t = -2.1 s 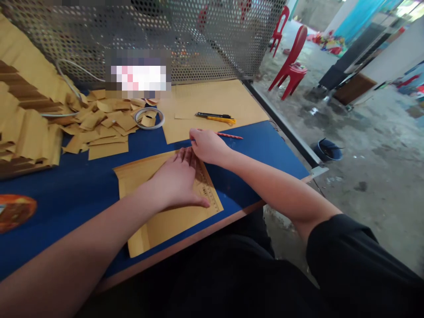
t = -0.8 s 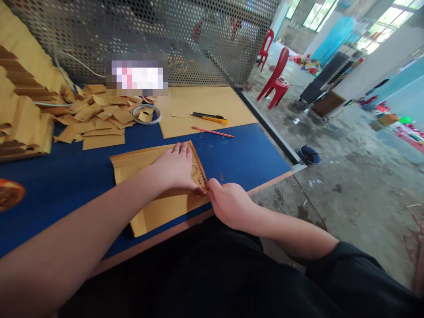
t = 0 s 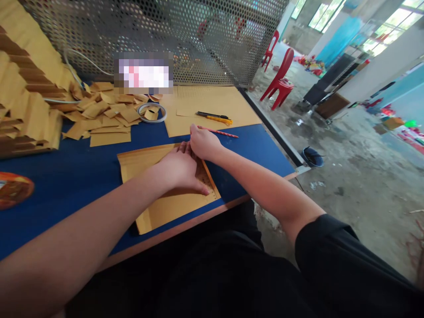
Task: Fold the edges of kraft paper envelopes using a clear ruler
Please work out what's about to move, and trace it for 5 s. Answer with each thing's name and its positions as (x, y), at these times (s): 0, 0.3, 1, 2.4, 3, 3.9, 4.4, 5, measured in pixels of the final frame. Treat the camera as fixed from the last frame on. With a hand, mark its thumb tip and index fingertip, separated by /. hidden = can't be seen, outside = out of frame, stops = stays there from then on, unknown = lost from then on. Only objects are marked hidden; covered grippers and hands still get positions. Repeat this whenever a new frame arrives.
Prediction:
clear plastic ruler: (204, 174) (204, 174) (201, 173) (209, 155) (201, 164) (197, 169) stops
left hand: (207, 193)/(195, 150) (208, 193)/(195, 151) (206, 190)/(192, 146) (184, 152)/(195, 137) (185, 152)/(194, 146) (185, 155)/(190, 150) (197, 180)/(191, 149) (198, 182)/(192, 149)

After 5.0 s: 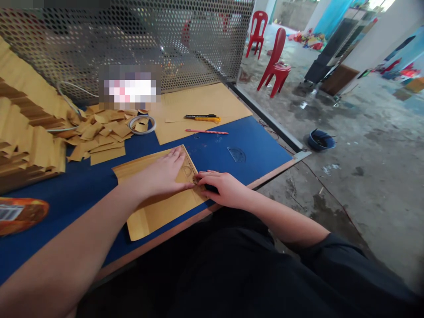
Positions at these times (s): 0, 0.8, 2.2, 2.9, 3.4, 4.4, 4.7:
clear plastic protractor: (237, 155) (235, 152) (192, 147) (184, 137) (189, 152) (205, 179) (212, 194)
left hand: (193, 184)/(185, 152) (198, 188)/(184, 153) (200, 189)/(185, 153) (201, 190)/(187, 153) (200, 189)/(186, 154) stops
right hand: (202, 192)/(195, 189) (233, 155)/(237, 149) (195, 156)/(192, 153) (186, 138)/(184, 136) (192, 151)/(187, 154) (212, 183)/(207, 188) (220, 199)/(216, 206)

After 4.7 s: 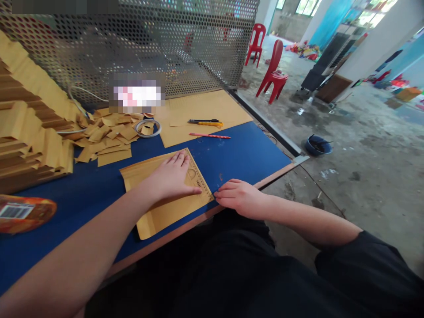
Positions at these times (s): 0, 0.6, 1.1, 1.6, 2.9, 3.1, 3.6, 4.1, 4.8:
clear plastic ruler: (196, 177) (188, 178) (191, 182) (188, 184) (196, 183) stops
clear plastic protractor: (216, 196) (227, 164) (228, 154) stops
left hand: (201, 190)/(187, 156) (192, 193)/(181, 158) (191, 197)/(180, 159) (191, 200)/(181, 162) (201, 197)/(187, 161) stops
right hand: (224, 201)/(219, 208) (227, 162)/(219, 164) (196, 186)/(194, 179) (203, 184)/(191, 166) (203, 198)/(188, 170) stops

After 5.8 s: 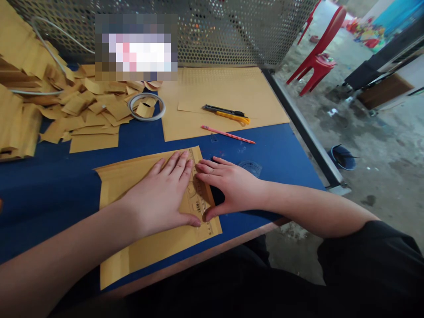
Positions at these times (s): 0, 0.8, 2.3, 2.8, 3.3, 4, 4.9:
kraft paper envelope: (157, 216) (160, 208) (163, 205) (157, 208) (158, 206) (158, 205) (158, 201)
clear plastic protractor: (250, 169) (249, 165) (188, 151) hidden hidden (190, 150) (249, 168)
left hand: (202, 221)/(192, 161) (201, 217)/(191, 159) (205, 219)/(199, 168) (200, 207)/(194, 155) (201, 204)/(196, 155) (203, 217)/(200, 165) (191, 215)/(187, 167)
right hand: (204, 221)/(193, 178) (240, 172)/(236, 161) (188, 151)/(194, 153) (204, 201)/(207, 200) (205, 197)/(207, 192) (189, 148)/(194, 150) (254, 162)/(251, 160)

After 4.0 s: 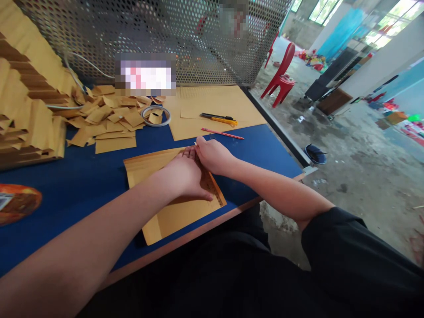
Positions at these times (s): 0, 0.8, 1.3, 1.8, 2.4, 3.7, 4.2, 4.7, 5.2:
clear plastic ruler: (209, 183) (199, 181) (197, 184) (196, 182) (208, 172) (201, 173) (202, 174) (203, 177) (204, 178)
clear plastic protractor: (196, 146) (242, 157) (248, 161) (248, 161) (248, 161) (248, 161) (248, 161) (244, 156) (206, 156)
left hand: (211, 198)/(202, 160) (201, 197)/(192, 161) (200, 178)/(188, 166) (197, 178)/(187, 167) (186, 159)/(186, 144) (202, 177)/(196, 158) (204, 190)/(199, 159) (206, 192)/(198, 157) (207, 191)/(200, 161)
right hand: (196, 144)/(197, 147) (245, 151)/(243, 151) unknown

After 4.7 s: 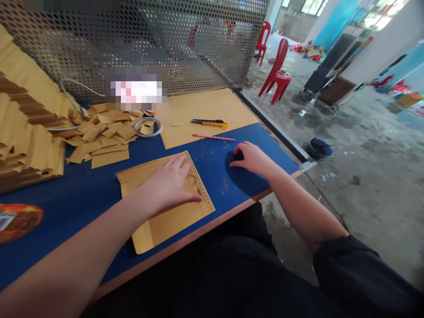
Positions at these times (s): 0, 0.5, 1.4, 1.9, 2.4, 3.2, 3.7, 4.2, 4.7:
clear plastic ruler: (197, 183) (197, 184) (198, 184) (197, 182) (197, 184) (191, 184) (190, 188) (192, 187) (195, 189)
clear plastic protractor: (236, 158) (195, 162) (186, 145) (194, 163) (203, 174) (234, 178) hidden hidden hidden
left hand: (200, 197)/(191, 164) (200, 197)/(193, 167) (201, 198)/(193, 164) (200, 197)/(190, 163) (200, 198)/(191, 164) (193, 198)/(189, 163) (187, 203)/(184, 167) (194, 202)/(185, 165) (199, 202)/(190, 165)
right hand: (231, 165)/(235, 156) (199, 167)/(195, 164) (189, 145)/(186, 144) (199, 165)/(192, 168) (208, 175)/(202, 180) (230, 179)/(222, 178) (200, 172)/(188, 178) (199, 182)/(199, 177) (196, 188)/(191, 179)

